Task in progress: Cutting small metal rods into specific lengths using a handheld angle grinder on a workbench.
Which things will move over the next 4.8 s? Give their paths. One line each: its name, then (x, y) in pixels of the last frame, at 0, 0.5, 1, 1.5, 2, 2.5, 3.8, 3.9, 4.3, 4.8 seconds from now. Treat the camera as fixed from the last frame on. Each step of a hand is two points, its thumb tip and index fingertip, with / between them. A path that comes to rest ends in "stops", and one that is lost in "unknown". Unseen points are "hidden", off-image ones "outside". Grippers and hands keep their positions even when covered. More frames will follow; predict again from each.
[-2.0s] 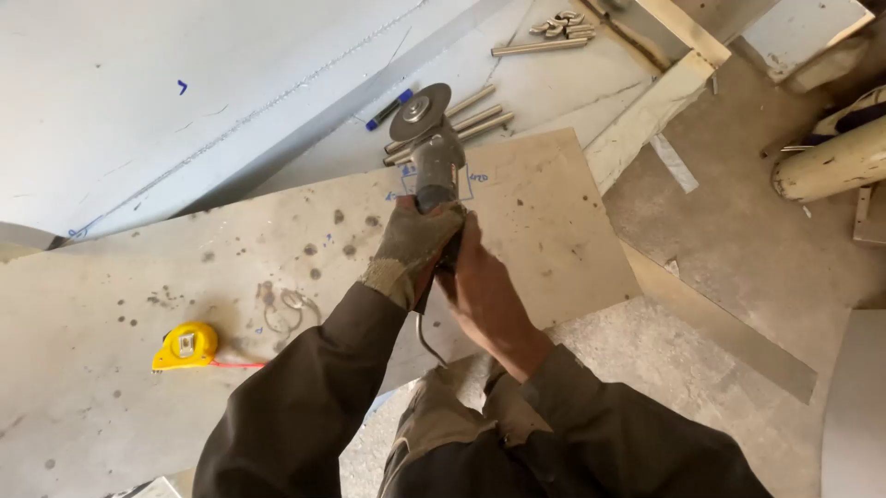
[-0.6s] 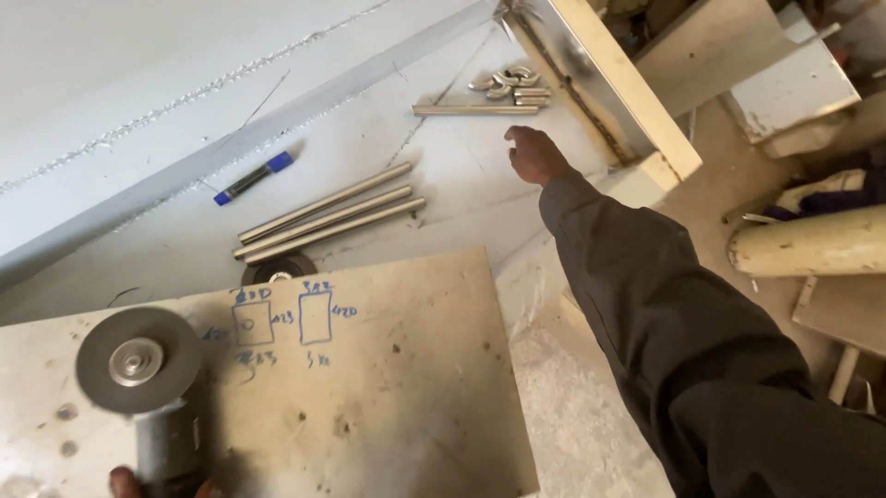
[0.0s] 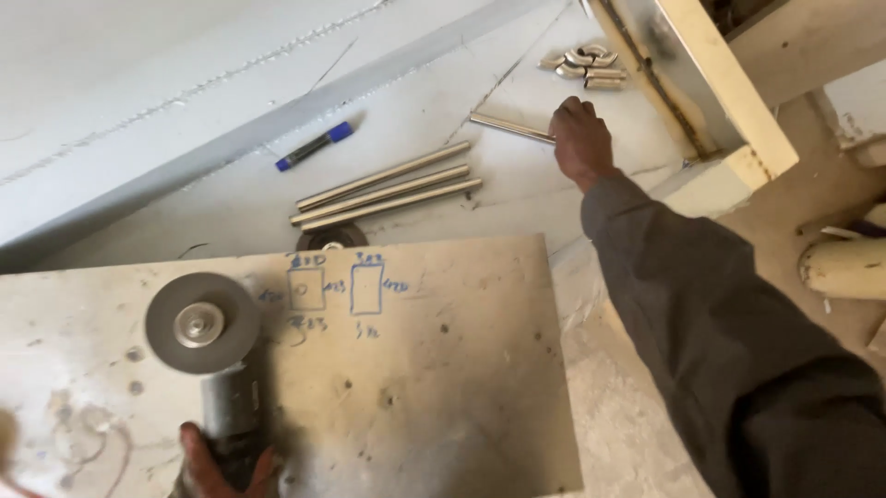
black and grey angle grinder: (228, 391) (232, 403) outside outside outside outside outside outside outside (201, 426)
shiny steel rod: (533, 133) (541, 182) (384, 362) outside outside outside outside outside outside outside
left hand: (272, 451)/(187, 433) (264, 480)/(186, 456) outside unknown
right hand: (574, 140)/(560, 135) (553, 210)/(569, 209) (384, 453)/(368, 400) outside outside outside outside outside outside (194, 431)/(251, 384)

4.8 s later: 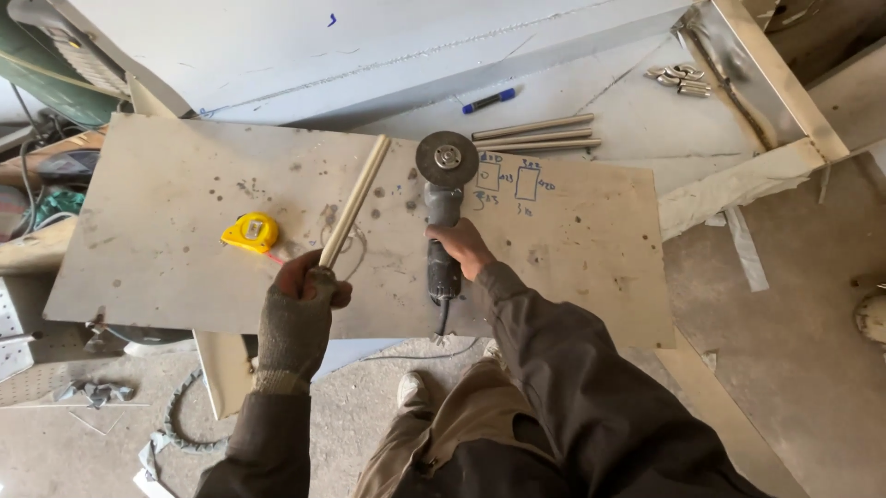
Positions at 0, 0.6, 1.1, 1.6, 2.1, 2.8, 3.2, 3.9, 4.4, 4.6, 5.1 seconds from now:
black and grey angle grinder: (444, 214) (670, 231) (695, 211) (674, 219) (679, 270) (630, 279) (622, 264) (621, 256) (628, 257) (639, 275) (663, 288)
shiny steel rod: (352, 208) (508, 217) (646, 210) (625, 221) (558, 222) (560, 238) (560, 233) (552, 237) (554, 237) (559, 236) (562, 238)
left hand: (321, 271)/(323, 256) (473, 256)/(478, 248) (623, 300)/(599, 269) (594, 291)/(589, 276) (526, 240)/(522, 223) (524, 254)/(521, 236) (525, 252)/(523, 235) (524, 245)/(519, 231) (523, 253)/(522, 238) stops
right hand: (423, 233)/(442, 230) (623, 255)/(628, 244) (664, 205)/(662, 217) (644, 220)/(643, 227) (645, 312)/(674, 254) (608, 317)/(629, 255) (604, 303)/(624, 242) (599, 293)/(622, 235) (611, 295)/(629, 232) (618, 317)/(641, 256) (635, 326)/(662, 269)

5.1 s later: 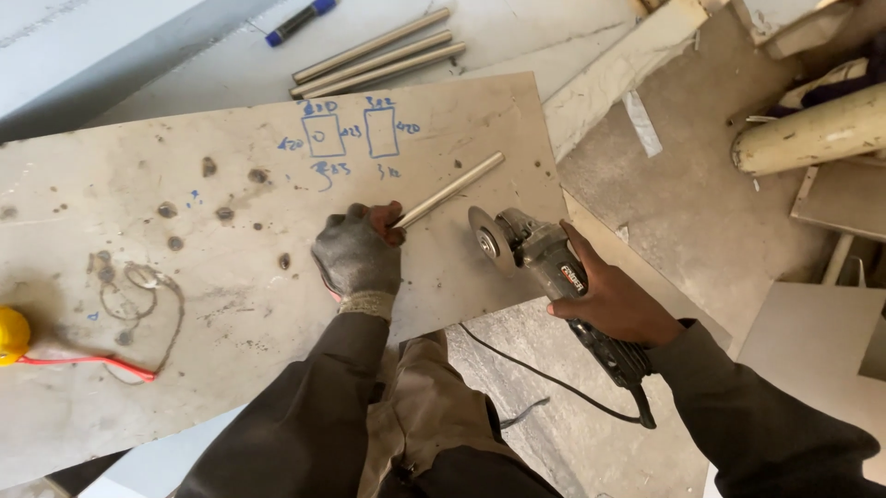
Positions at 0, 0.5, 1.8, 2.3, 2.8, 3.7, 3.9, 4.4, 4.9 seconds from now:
black and grey angle grinder: (559, 274) (552, 270) (513, 253) (515, 240) (508, 235) (511, 243) (525, 236) (541, 260) (527, 265)
shiny steel rod: (440, 198) (444, 193) (424, 209) (424, 210) (418, 208) (420, 210) (432, 204) (448, 204) (447, 203)
left hand: (395, 227)/(393, 212) (394, 224)/(392, 211) (393, 239)/(393, 218) (399, 235)/(400, 222) (396, 232)/(392, 228) (402, 227)/(401, 222) (402, 225)/(400, 222) (412, 225)/(406, 221) (416, 235)/(410, 225)
right hand: (539, 316)/(557, 223) (542, 316)/(550, 221) (482, 291)/(486, 191) (497, 277)/(507, 185) (486, 270)/(496, 177) (489, 280)/(501, 192) (490, 275)/(519, 175) (518, 300)/(531, 201) (508, 307)/(519, 209)

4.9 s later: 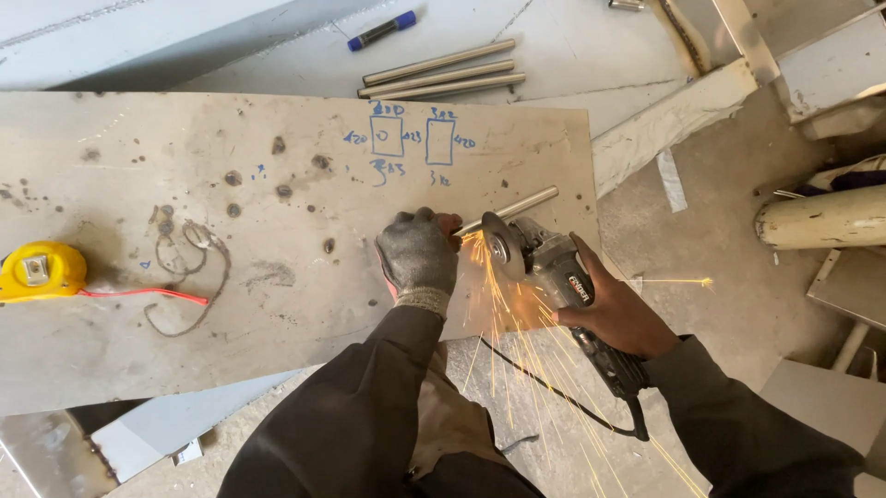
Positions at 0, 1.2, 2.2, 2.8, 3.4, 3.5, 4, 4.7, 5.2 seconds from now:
black and grey angle grinder: (568, 288) (562, 278) (591, 256) (584, 282) (573, 283) (571, 283) (571, 267) (617, 282) (688, 356)
shiny steel rod: (490, 219) (484, 224) (495, 210) (496, 214) (497, 214) (498, 214) (490, 220) (511, 164) (528, 132)
short steel rod offcut: hidden hidden hidden hidden hidden hidden hidden (463, 234) (429, 3)
left hand: (455, 244)/(451, 234) (459, 246)/(458, 235) (467, 220)/(449, 232) (460, 242)/(455, 236) (461, 237)/(460, 232) (459, 238)/(458, 232) (467, 236)/(466, 225) (463, 240)/(456, 212) (538, 131)/(538, 103)
right hand: (546, 324)/(566, 234) (538, 306)/(562, 227) (564, 287)/(602, 198) (556, 316)/(586, 229) (551, 320)/(573, 233) (549, 320)/(571, 233) (552, 306)/(573, 218) (599, 307)/(634, 228) (669, 366)/(693, 309)

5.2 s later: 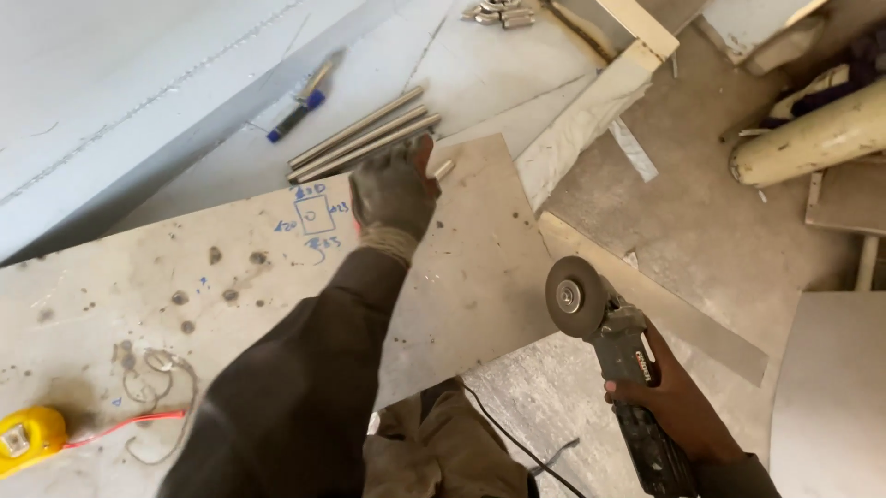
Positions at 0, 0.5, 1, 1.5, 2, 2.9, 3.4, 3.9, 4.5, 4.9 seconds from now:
black and grey angle grinder: (624, 360) (689, 318) (663, 302) (635, 279) (618, 279) (636, 280) (615, 276) (605, 282) (609, 280) (622, 286)
shiny steel rod: (432, 178) (480, 215) (521, 229) (520, 236) (521, 236) (526, 228) (522, 230) (524, 229) (523, 227) (540, 219)
left hand: (433, 178)/(425, 154) (486, 193)/(476, 186) (526, 229)/(512, 222) (523, 240)/(519, 230) (521, 239)/(514, 229) (534, 236)/(529, 217) (528, 236)/(526, 229) (527, 235)/(527, 231) (525, 228)/(519, 221) (550, 215)/(536, 216)
right hand: (603, 378)/(624, 308) (672, 328)/(688, 276) (647, 318)/(674, 265) (621, 289)/(640, 236) (604, 292)/(627, 239) (620, 297)/(638, 239) (608, 289)/(625, 232) (594, 296)/(608, 243) (601, 296)/(620, 238) (609, 302)/(626, 246)

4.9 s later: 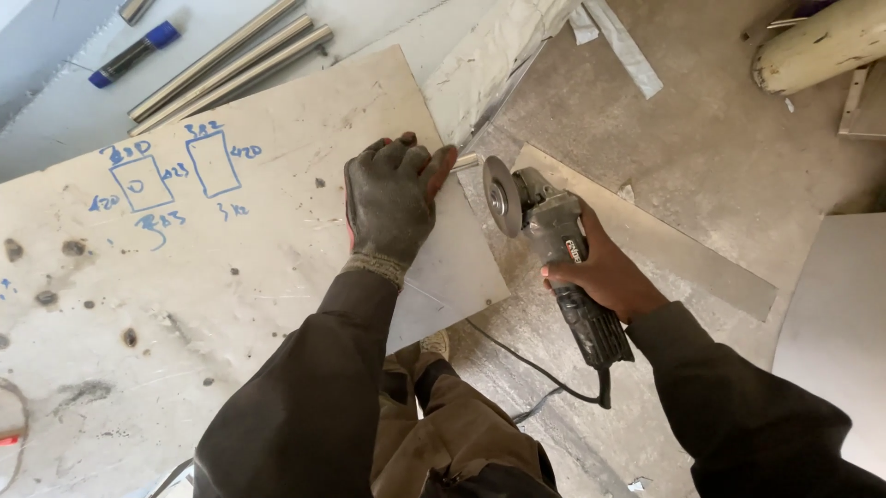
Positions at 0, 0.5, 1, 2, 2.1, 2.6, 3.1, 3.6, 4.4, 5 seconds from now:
black and grey angle grinder: (561, 249) (546, 235) (547, 236) (555, 239) (549, 235) (543, 224) (541, 226) (543, 237) (546, 220) (552, 229)
left hand: (454, 160)/(437, 163) (438, 169)/(433, 162) (446, 170)/(432, 173) (437, 158)/(442, 149) (438, 164)/(437, 153) (438, 167)/(433, 158) (437, 167)/(425, 160) (443, 164)/(435, 151) (444, 160)/(445, 151) (437, 166)/(431, 152)
right hand: (539, 274)/(571, 193) (525, 260)/(558, 177) (528, 261)/(560, 180) (538, 263)/(570, 173) (536, 260)/(564, 171) (523, 249)/(556, 167) (521, 251)/(555, 170) (521, 257)/(554, 183) (527, 245)/(562, 161) (529, 253)/(563, 163)

